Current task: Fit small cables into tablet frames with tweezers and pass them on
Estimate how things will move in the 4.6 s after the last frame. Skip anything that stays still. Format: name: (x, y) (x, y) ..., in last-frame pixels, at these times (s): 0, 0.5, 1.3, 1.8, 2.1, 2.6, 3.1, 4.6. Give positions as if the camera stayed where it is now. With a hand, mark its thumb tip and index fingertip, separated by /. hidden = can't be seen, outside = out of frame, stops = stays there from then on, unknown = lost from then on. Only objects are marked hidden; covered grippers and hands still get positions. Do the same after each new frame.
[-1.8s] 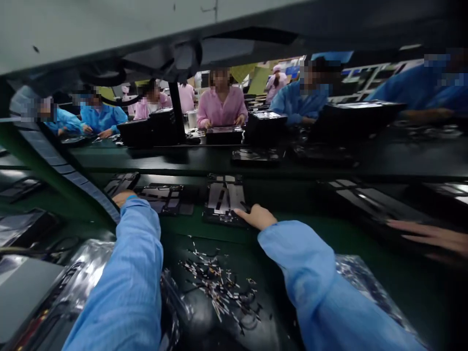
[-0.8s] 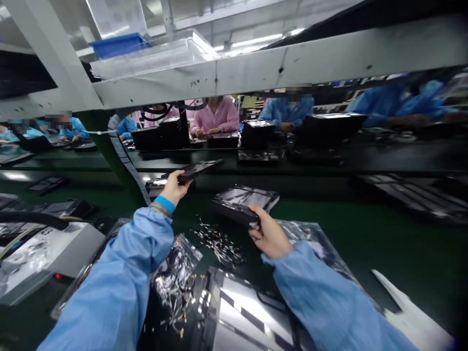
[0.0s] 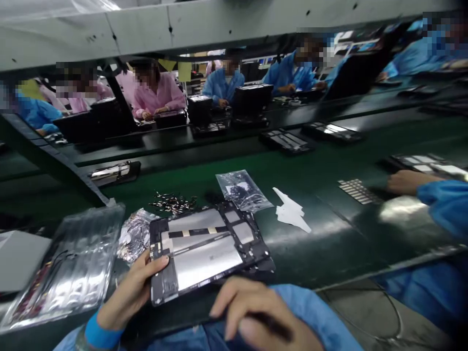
black tablet frame with silver panels: (205, 249) (219, 251) (223, 253) stops
black tweezers: hidden (287, 212) (273, 201) (281, 202) (279, 205) (294, 199) (261, 200) (226, 206)
left hand: (173, 254)/(169, 236) (185, 214)/(177, 205) (249, 199)/(251, 200) (253, 199)/(254, 201) (253, 200)/(254, 201) (266, 203)/(265, 197) (248, 225)/(244, 224) (190, 229)/(190, 233)
right hand: (237, 326)/(220, 341) (267, 209)/(271, 208) (261, 198)/(259, 198) (266, 200)/(267, 200) (264, 204)/(265, 203) (274, 195)/(274, 199) (252, 200)/(252, 207) (209, 213)/(212, 211)

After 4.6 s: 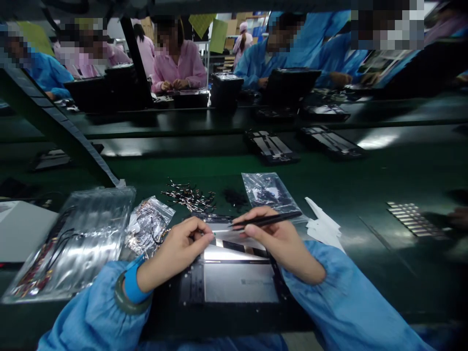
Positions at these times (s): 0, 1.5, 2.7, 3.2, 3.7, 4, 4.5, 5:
black tweezers: (267, 219) (275, 249) hidden (315, 195) (279, 220) (243, 246) (208, 256) (218, 268)
thin black cable: hidden hidden hidden hidden (61, 242) (147, 235) (198, 244) (201, 243)
left hand: (211, 235)/(209, 239) (226, 244)/(217, 248) (155, 262)/(160, 258) (55, 271)/(52, 274) (43, 266)/(44, 261) (131, 233)/(144, 233) (193, 247)/(203, 247) (194, 251)/(205, 246)
right hand: (242, 224)/(244, 220) (239, 251)/(240, 248) unknown

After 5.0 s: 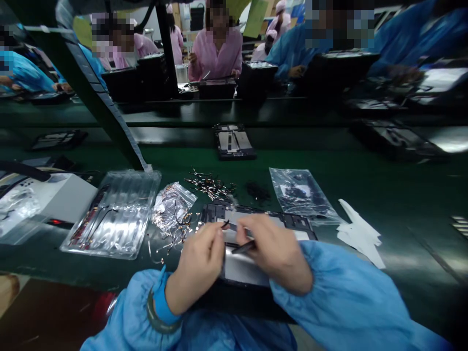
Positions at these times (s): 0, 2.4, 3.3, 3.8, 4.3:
black tweezers: (245, 247) (259, 235) (284, 239) (285, 239) (351, 256)
thin black cable: (227, 224) (256, 210) (269, 212) (269, 214) (269, 216)
right hand: (244, 227)/(235, 225) (277, 224)/(264, 219) (300, 228)/(278, 221) (294, 227)/(277, 220) (335, 246)/(327, 243)

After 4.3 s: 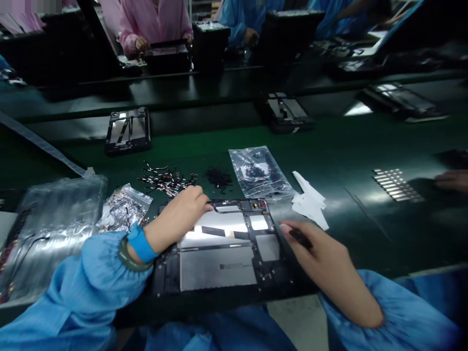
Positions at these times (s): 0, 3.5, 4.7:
black tweezers: (298, 236) (300, 201) (243, 203)
right hand: (285, 229)/(279, 225) (280, 195)/(279, 194) (228, 201)/(231, 208)

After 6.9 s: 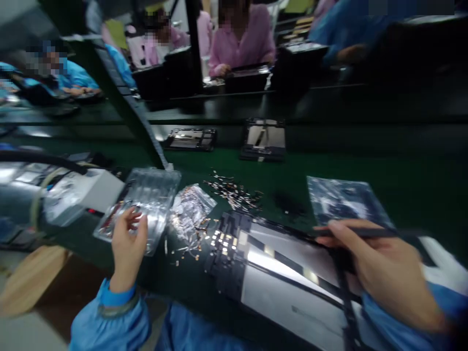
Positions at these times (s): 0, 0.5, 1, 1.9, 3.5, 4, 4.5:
black tweezers: hidden hidden (308, 320) (267, 311) (258, 339) (415, 251) (306, 264)
thin black cable: hidden (129, 210) (192, 239) (221, 286) (238, 272) (352, 227) (293, 229)
left hand: (147, 217)/(139, 208) (128, 219)/(127, 218) (177, 236)/(185, 235) (241, 267)/(243, 265) (231, 262)/(232, 259) unknown

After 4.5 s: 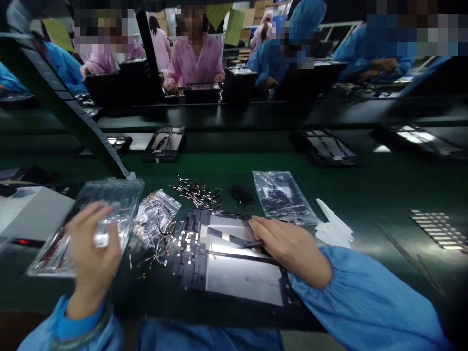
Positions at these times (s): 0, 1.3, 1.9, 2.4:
left hand: (142, 220)/(142, 207) (233, 229)/(237, 231) (235, 223)/(243, 223) (228, 223)/(246, 224)
right hand: (262, 229)/(249, 223) (258, 230)/(251, 222) (272, 229)/(257, 225) (272, 227)/(254, 224)

